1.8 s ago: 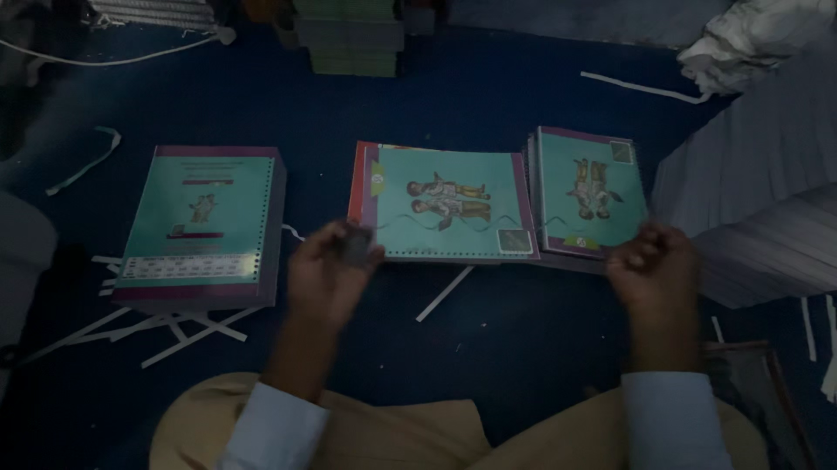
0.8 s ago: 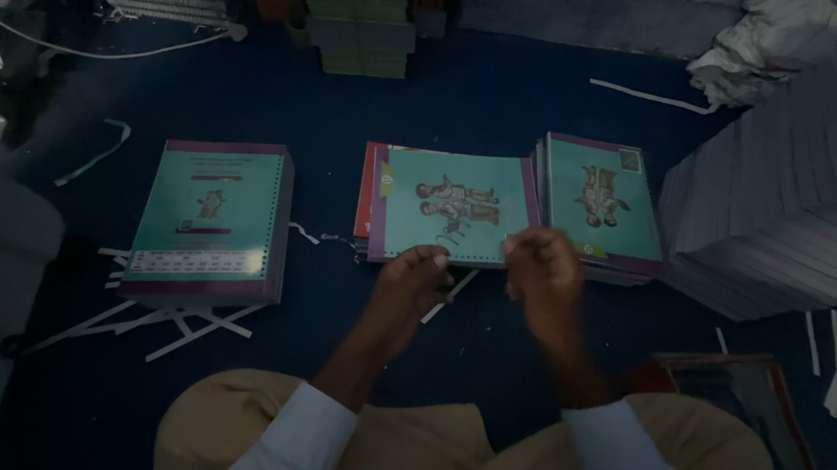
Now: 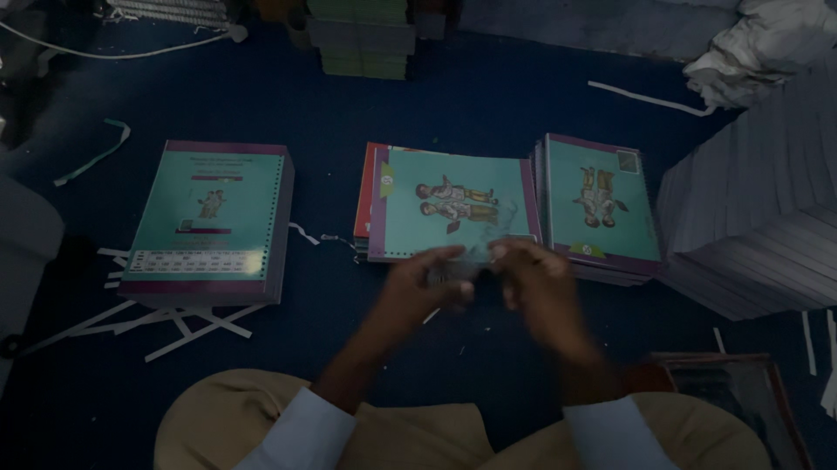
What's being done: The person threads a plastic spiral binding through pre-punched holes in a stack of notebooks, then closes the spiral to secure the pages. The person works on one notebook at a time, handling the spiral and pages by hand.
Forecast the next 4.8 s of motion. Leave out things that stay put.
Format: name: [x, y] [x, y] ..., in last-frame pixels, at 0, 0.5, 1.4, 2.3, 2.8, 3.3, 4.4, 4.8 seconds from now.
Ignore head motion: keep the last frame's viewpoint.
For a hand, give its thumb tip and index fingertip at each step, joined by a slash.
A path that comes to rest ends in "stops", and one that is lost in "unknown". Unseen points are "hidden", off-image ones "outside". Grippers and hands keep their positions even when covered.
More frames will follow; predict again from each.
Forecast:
clear plastic spiral coil: [481, 248] [497, 249] [492, 242] [471, 224] [502, 249] [489, 240] [502, 244] [503, 238]
left hand: [467, 286]/[463, 252] [422, 260]/[426, 265] [416, 254]/[424, 252] [255, 219]/[257, 212] [443, 254]/[454, 273] [443, 247]/[463, 273] [420, 250]/[433, 257] [400, 247]/[408, 249]
right hand: [502, 256]/[494, 253] [579, 223]/[576, 230] [578, 223]/[581, 235] [688, 232]/[687, 232] [565, 218]/[561, 217] [493, 262]/[491, 257] [627, 216]/[619, 223] [629, 218]/[620, 225]

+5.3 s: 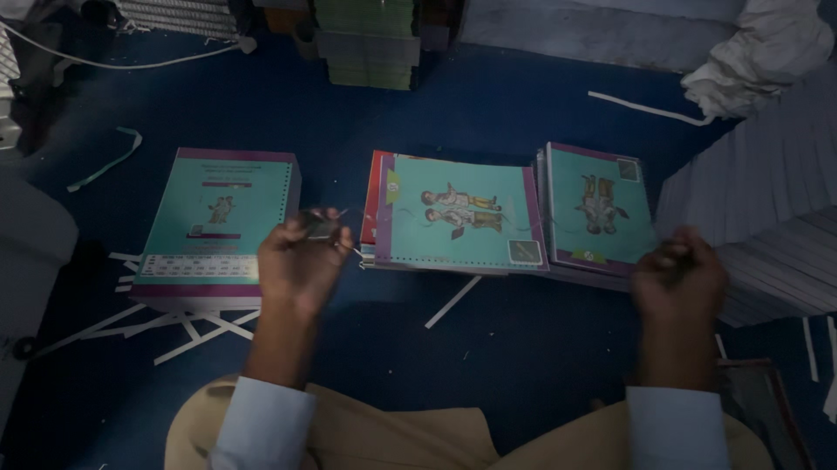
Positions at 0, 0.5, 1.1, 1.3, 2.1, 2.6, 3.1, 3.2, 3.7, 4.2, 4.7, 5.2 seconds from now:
clear plastic spiral coil: [490, 219] [502, 228] [489, 238] [483, 246] [478, 256] [478, 259] [478, 257] [478, 257] [479, 259] [487, 243] [460, 211] [449, 233]
left hand: [301, 220]/[297, 228] [377, 237]/[383, 246] [441, 261]/[455, 267] [439, 259]/[453, 262] [451, 265]/[465, 272] [456, 270]/[468, 272] [452, 269]/[437, 256] [457, 265]/[450, 265] [456, 267]/[459, 267] [382, 225]/[393, 235] [226, 202]/[247, 212] [171, 242]/[184, 233]
right hand: [697, 236]/[690, 232] [627, 218]/[622, 223] [519, 240]/[527, 222] [496, 251]/[502, 241] [479, 273]/[478, 249] [482, 274]/[478, 266] [497, 265]/[495, 264] [494, 267]/[494, 263] [502, 262]/[501, 259] [574, 235]/[568, 243] [658, 224]/[652, 233] [706, 239]/[697, 240]

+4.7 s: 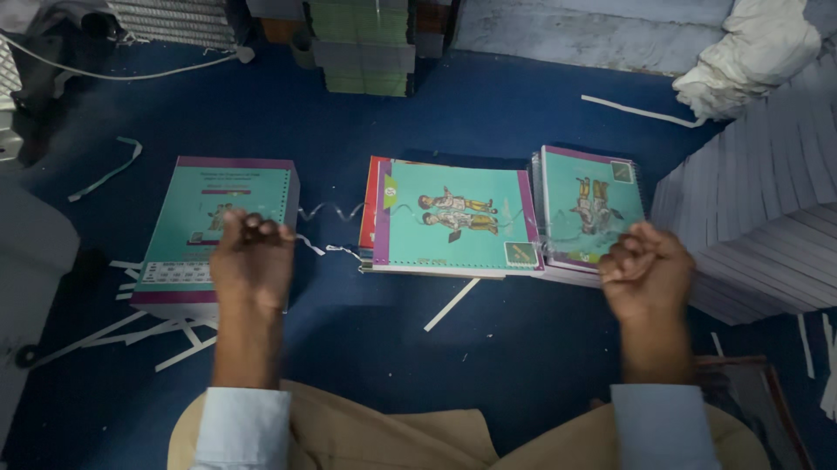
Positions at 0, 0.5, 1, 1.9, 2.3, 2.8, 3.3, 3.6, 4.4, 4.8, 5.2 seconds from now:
clear plastic spiral coil: [451, 215] [442, 237] [446, 209] [443, 259] [442, 259] [446, 267] [433, 264] [404, 242] [370, 285] [359, 281] [357, 289]
left hand: [220, 211]/[241, 221] [166, 253]/[178, 243] [225, 202]/[239, 216] [448, 286]/[441, 224] [439, 264]/[443, 242] [444, 282]/[447, 258] [415, 270]/[422, 250] [374, 253]/[383, 228] [363, 299]/[376, 275] [363, 296]/[367, 275] [352, 307]/[359, 276]
right hand: [646, 224]/[640, 233] [693, 238]/[684, 240] [655, 217]/[647, 227] [472, 268]/[467, 260] [459, 277]/[481, 241] [453, 286]/[451, 254] [463, 278]/[485, 233] [487, 253]/[486, 236] [393, 283]/[389, 268] [381, 294]/[376, 279] [387, 293]/[383, 289]

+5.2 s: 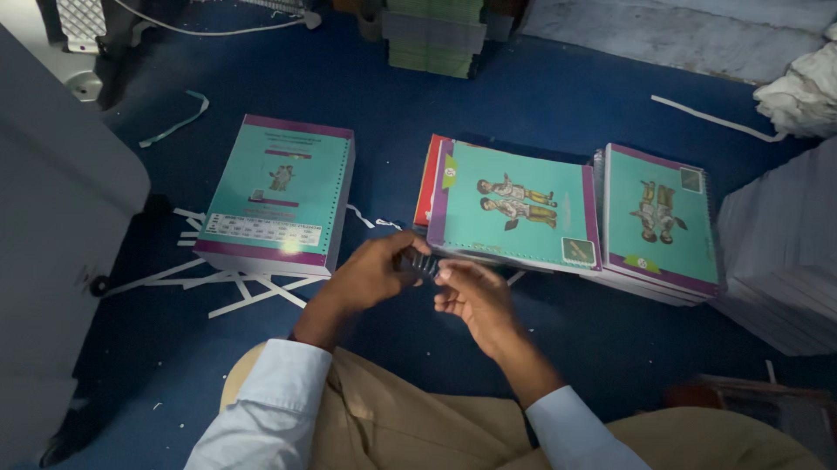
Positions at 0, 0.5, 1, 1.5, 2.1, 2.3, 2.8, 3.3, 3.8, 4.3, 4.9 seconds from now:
clear plastic spiral coil: [421, 264] [416, 259] [408, 245] [408, 243] [408, 243] [408, 243] [411, 254] [408, 254] stops
left hand: [417, 282]/[426, 252] [426, 269]/[431, 254] [415, 257]/[419, 232] [416, 252]/[419, 229] [418, 252]/[417, 238] [419, 251]/[421, 243] [417, 234]/[426, 247] [417, 237]/[430, 242] [422, 235]/[429, 246] stops
right hand: [451, 272]/[444, 268] [444, 267]/[439, 260] [431, 262]/[423, 255] [431, 257]/[423, 251] [430, 256]/[424, 254] [432, 254]/[427, 256] [433, 249]/[426, 248] [431, 245]/[422, 242] [431, 243]/[422, 243] stops

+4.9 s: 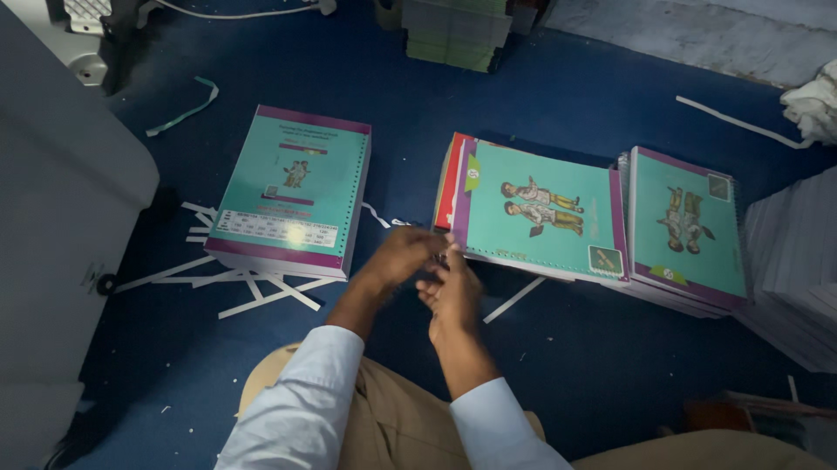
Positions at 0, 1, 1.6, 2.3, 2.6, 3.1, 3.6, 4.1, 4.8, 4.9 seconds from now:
left hand: [449, 241]/[449, 254] [447, 244]/[447, 254] [449, 239]/[449, 242] [445, 240]/[452, 238] [442, 240]/[451, 240] [445, 239]/[451, 240] [444, 238]/[453, 238] [444, 259]/[453, 236] [447, 245]/[444, 245] [444, 245]/[445, 248]
right hand: [455, 247]/[439, 252] [456, 243]/[437, 260] [458, 243]/[431, 260] [457, 241]/[438, 253] [453, 240]/[437, 257] [454, 238]/[436, 261] [457, 239]/[439, 259] [459, 241]/[448, 250] [462, 244]/[460, 259] [462, 242]/[462, 258]

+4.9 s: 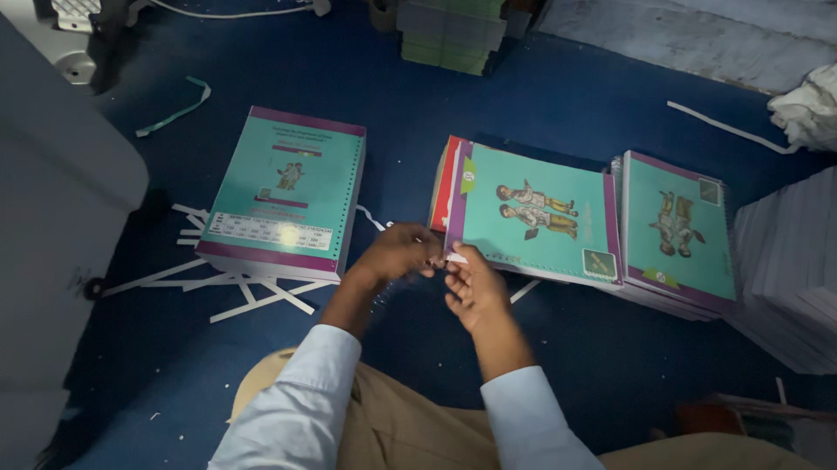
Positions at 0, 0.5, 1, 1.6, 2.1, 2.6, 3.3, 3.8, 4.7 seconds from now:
clear plastic spiral coil: [411, 272] [414, 271] [417, 273] [421, 272] [422, 270] [417, 271] [423, 263] stops
left hand: [439, 249]/[440, 251] [449, 263]/[438, 247] [442, 261]/[439, 261] [443, 245]/[448, 251] [444, 236]/[443, 252] [439, 262]/[438, 245] [437, 259]/[432, 241] [434, 242]/[433, 240] [436, 260]/[440, 235]

